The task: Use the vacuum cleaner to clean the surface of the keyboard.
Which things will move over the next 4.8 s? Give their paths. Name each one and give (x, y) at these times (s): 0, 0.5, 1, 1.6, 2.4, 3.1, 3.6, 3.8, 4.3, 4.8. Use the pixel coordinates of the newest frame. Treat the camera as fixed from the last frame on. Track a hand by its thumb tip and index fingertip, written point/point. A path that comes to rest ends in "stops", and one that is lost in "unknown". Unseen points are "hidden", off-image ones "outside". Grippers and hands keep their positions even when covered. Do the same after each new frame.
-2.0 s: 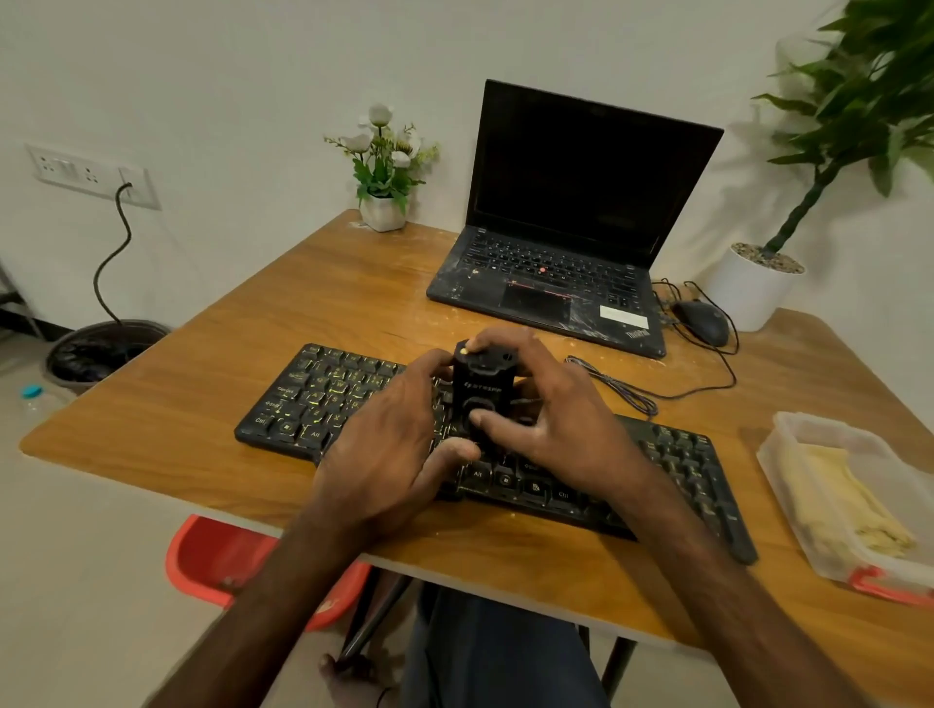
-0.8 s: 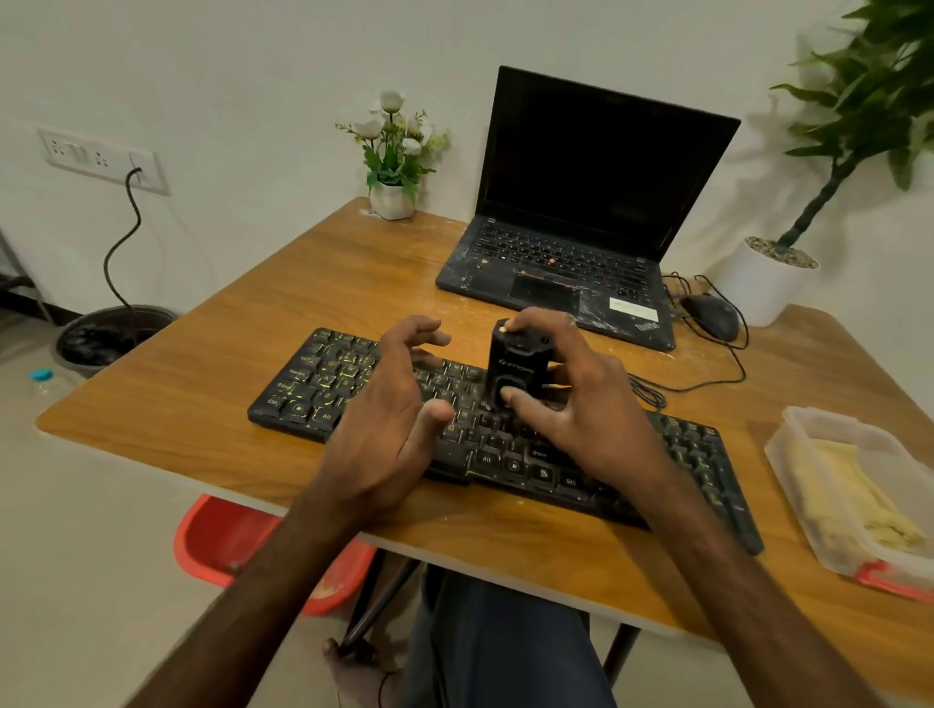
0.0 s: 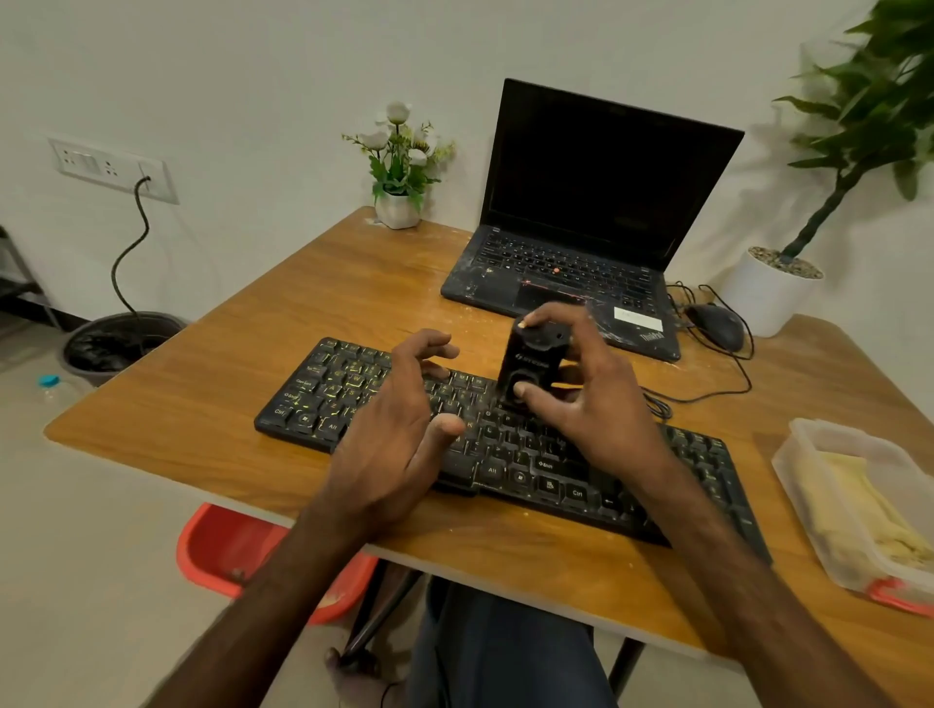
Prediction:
small black handheld keyboard vacuum brush: (531, 365) (514, 383) (498, 427) (492, 434) (452, 409) (357, 397) (340, 397) (409, 419) (339, 398) (436, 415)
left hand: (457, 404)/(454, 331) (463, 407)/(462, 334) (450, 401)/(448, 325) (360, 380)/(331, 329) (298, 351)/(313, 319) (287, 340)/(324, 333) (270, 331)/(313, 332) (278, 338)/(313, 334) (285, 336)/(314, 332) (294, 345)/(319, 334)
right hand: (517, 389)/(528, 318) (501, 410)/(510, 331) (484, 456)/(491, 374) (473, 465)/(480, 380) (439, 437)/(445, 354) (354, 419)/(340, 336) (339, 424)/(324, 339) (406, 451)/(388, 368) (335, 425)/(319, 343) (428, 444)/(419, 361)

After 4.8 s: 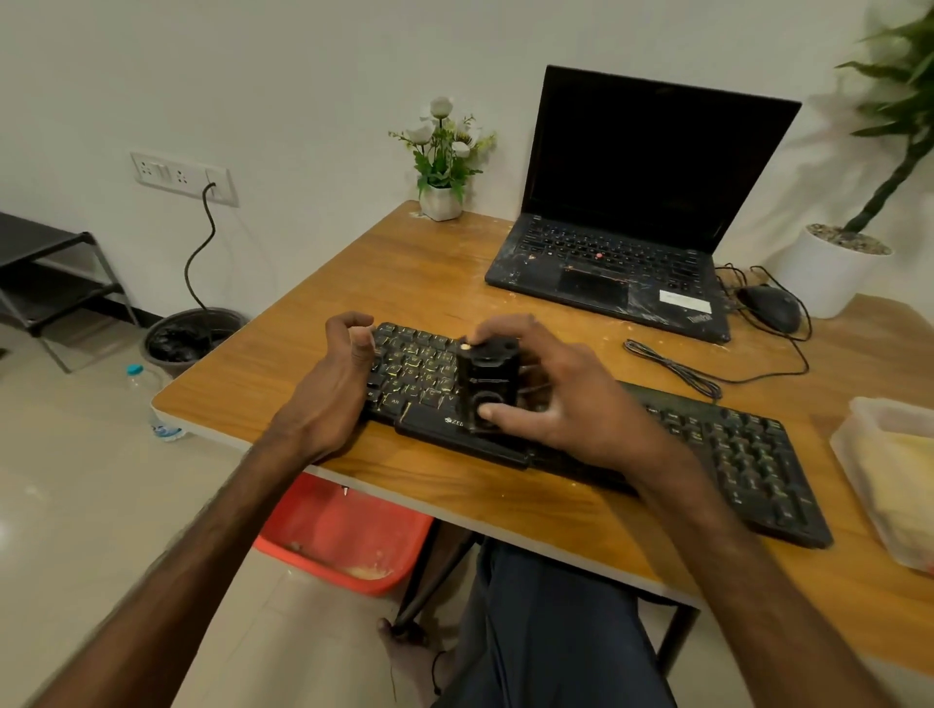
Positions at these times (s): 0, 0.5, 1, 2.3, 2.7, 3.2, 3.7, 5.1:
small black handheld keyboard vacuum brush: (489, 385) (555, 400) (548, 402) (409, 441) (423, 440) (423, 433) (413, 435) (410, 431)
black wired keyboard: (566, 429) (566, 429) (588, 438) (607, 429) stops
left hand: (361, 323)/(377, 316) (318, 272)/(367, 297) (386, 491)/(383, 337) (435, 504)/(406, 359) (436, 512)/(398, 346) (435, 510)/(397, 344) (439, 510)/(405, 354) (442, 504)/(411, 364)
right hand: (481, 412)/(473, 335) (545, 425)/(570, 346) (531, 428)/(581, 347) (397, 475)/(389, 385) (421, 472)/(395, 386) (417, 465)/(398, 379) (413, 467)/(390, 379) (411, 455)/(373, 373)

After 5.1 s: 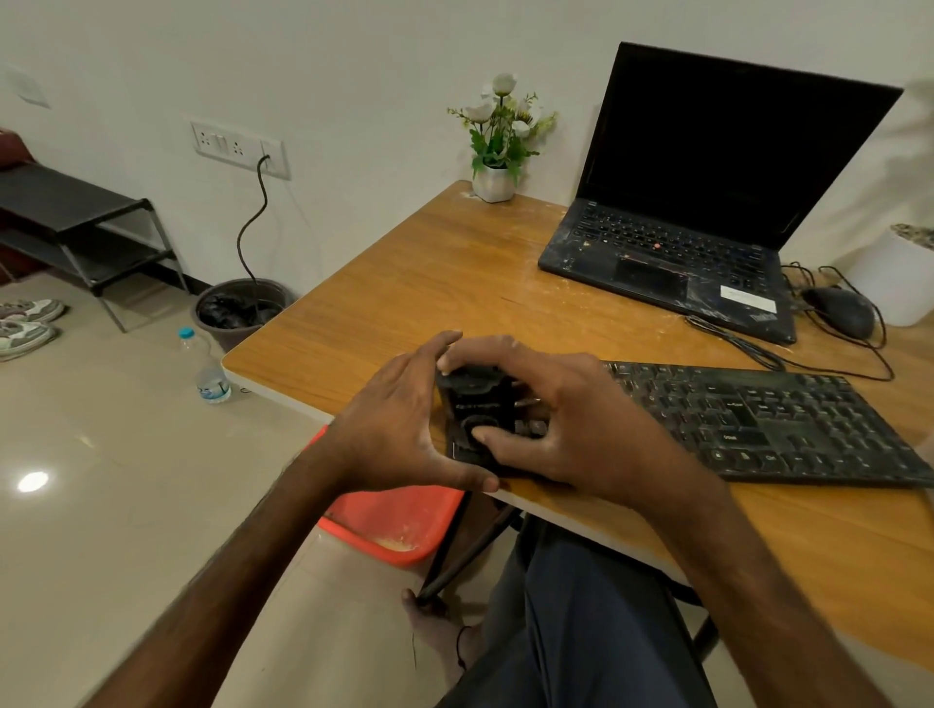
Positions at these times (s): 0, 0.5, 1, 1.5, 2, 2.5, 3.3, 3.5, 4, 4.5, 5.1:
small black handheld keyboard vacuum brush: (480, 410) (502, 389) (489, 386) (507, 372) (468, 377) (504, 322) (483, 315) (490, 318) (472, 333) (503, 374) (501, 347)
left hand: (500, 485)/(469, 345) (496, 477)/(463, 323) (497, 480)/(464, 325) (495, 480)/(460, 317) (497, 476)/(468, 332) (492, 487)/(458, 313) (493, 480)/(444, 298) (495, 480)/(445, 299) (493, 477)/(443, 299) (495, 482)/(450, 308) (496, 484)/(457, 310)
right hand: (478, 434)/(449, 350) (490, 421)/(484, 332) (481, 405)/(468, 326) (497, 396)/(495, 320) (462, 398)/(451, 323) (493, 342)/(494, 268) (471, 332)/(471, 263) (476, 336)/(477, 266) (463, 354)/(463, 283) (491, 399)/(486, 327) (490, 372)/(489, 299)

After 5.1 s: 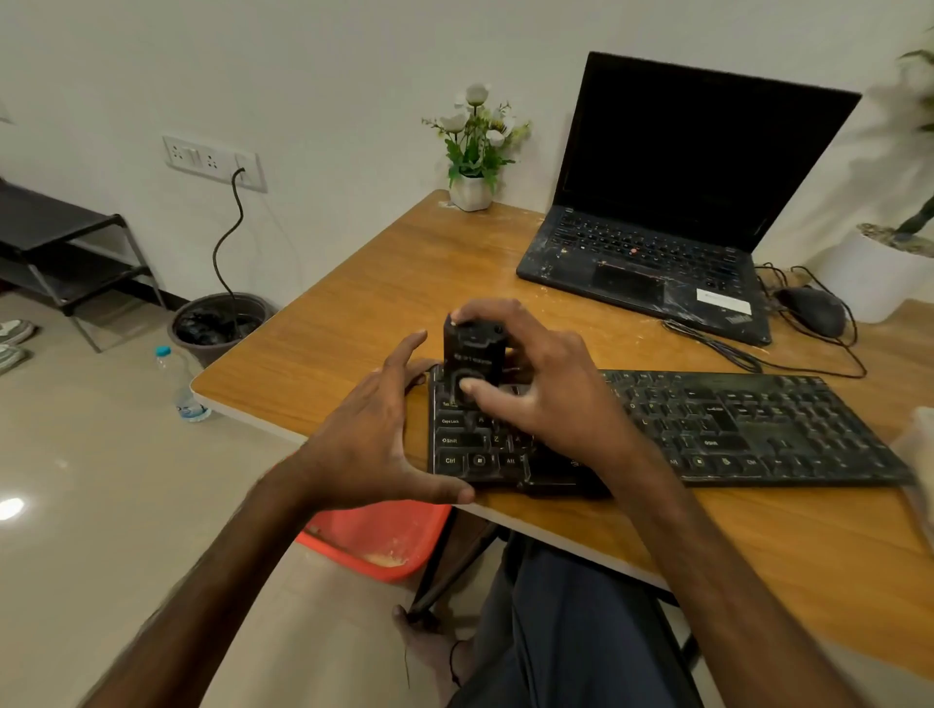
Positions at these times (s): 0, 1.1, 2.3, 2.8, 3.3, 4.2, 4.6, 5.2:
small black handheld keyboard vacuum brush: (476, 359) (533, 366) (650, 365) (558, 379) (536, 396) (612, 392) (690, 378) (690, 377)
black wired keyboard: (657, 429) (672, 431) (683, 426) (682, 426) (677, 428) (672, 429) stops
left hand: (475, 498)/(432, 322) (475, 500)/(436, 329) (482, 409)/(468, 312) (481, 492)/(487, 321) (483, 491)/(487, 330) stops
right hand: (466, 384)/(461, 311) (521, 381)/(548, 306) (632, 376)/(682, 315) (536, 406)/(560, 320) (518, 417)/(529, 339) (591, 415)/(611, 340) (677, 389)/(724, 325) (657, 397)/(724, 321)

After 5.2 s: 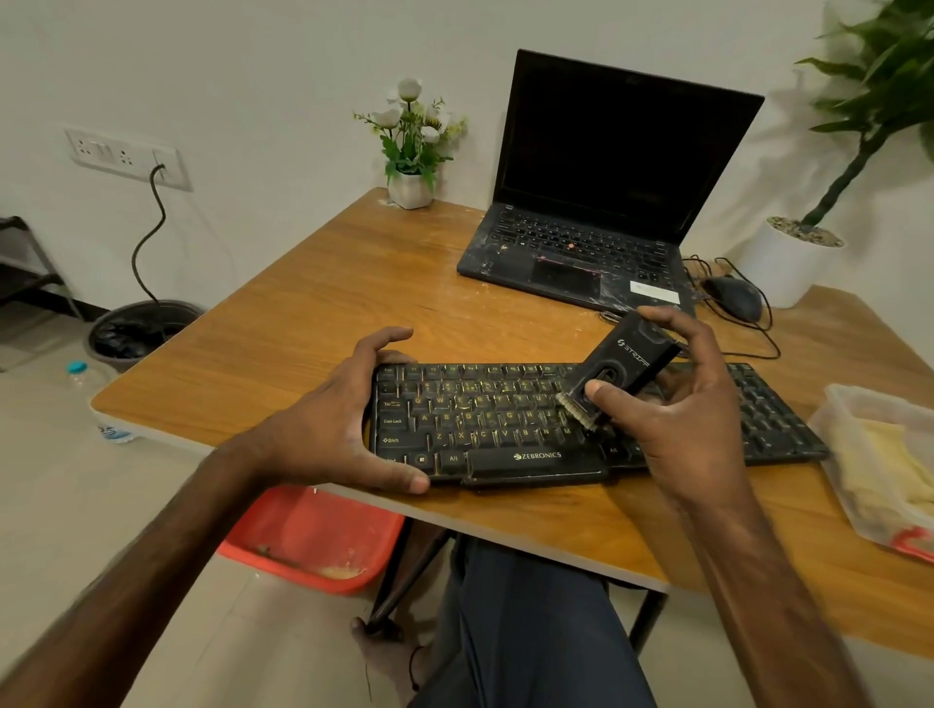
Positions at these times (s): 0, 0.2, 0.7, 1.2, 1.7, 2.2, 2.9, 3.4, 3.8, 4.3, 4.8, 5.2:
small black handheld keyboard vacuum brush: (619, 366) (588, 366) (570, 379) (601, 377) (524, 400) (592, 380) (568, 388) (620, 359) (610, 363) (589, 363) (525, 386) (522, 390)
right hand: (590, 388)/(647, 310) (555, 395)/(600, 307) (547, 405)/(566, 326) (571, 402)/(597, 325) (508, 429)/(512, 350) (566, 407)/(580, 336) (549, 412)/(562, 342) (613, 367)/(643, 299) (598, 376)/(614, 343) (570, 381)/(599, 331) (513, 412)/(522, 342) (515, 419)/(511, 346)

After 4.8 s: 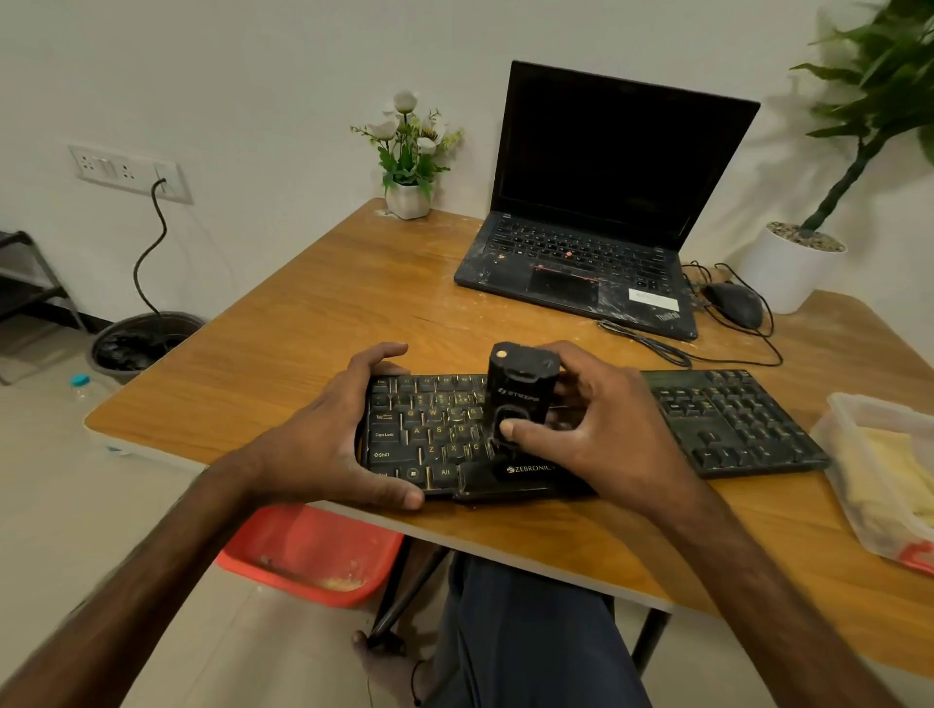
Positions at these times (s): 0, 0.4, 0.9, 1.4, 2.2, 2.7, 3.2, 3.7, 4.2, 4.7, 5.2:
small black handheld keyboard vacuum brush: (520, 399) (516, 403) (523, 375) (465, 379) (478, 422) (446, 417) (446, 417) (442, 418) (446, 416) (477, 413) (610, 328)
left hand: (417, 509)/(413, 343) (418, 509)/(412, 342) (418, 508)/(412, 342) (417, 508)/(412, 343) (417, 507)/(410, 342) (418, 505)/(409, 342) (416, 507)/(408, 342) (419, 505)/(410, 342) (418, 507)/(410, 343) (414, 510)/(411, 345) (369, 318)/(397, 326)
right hand: (507, 426)/(515, 354) (509, 433)/(505, 359) (510, 404)/(513, 332) (459, 411)/(456, 345) (463, 453)/(464, 380) (438, 445)/(433, 371) (441, 448)/(432, 377) (440, 451)/(430, 382) (443, 449)/(433, 380) (473, 446)/(467, 377) (595, 336)/(618, 304)

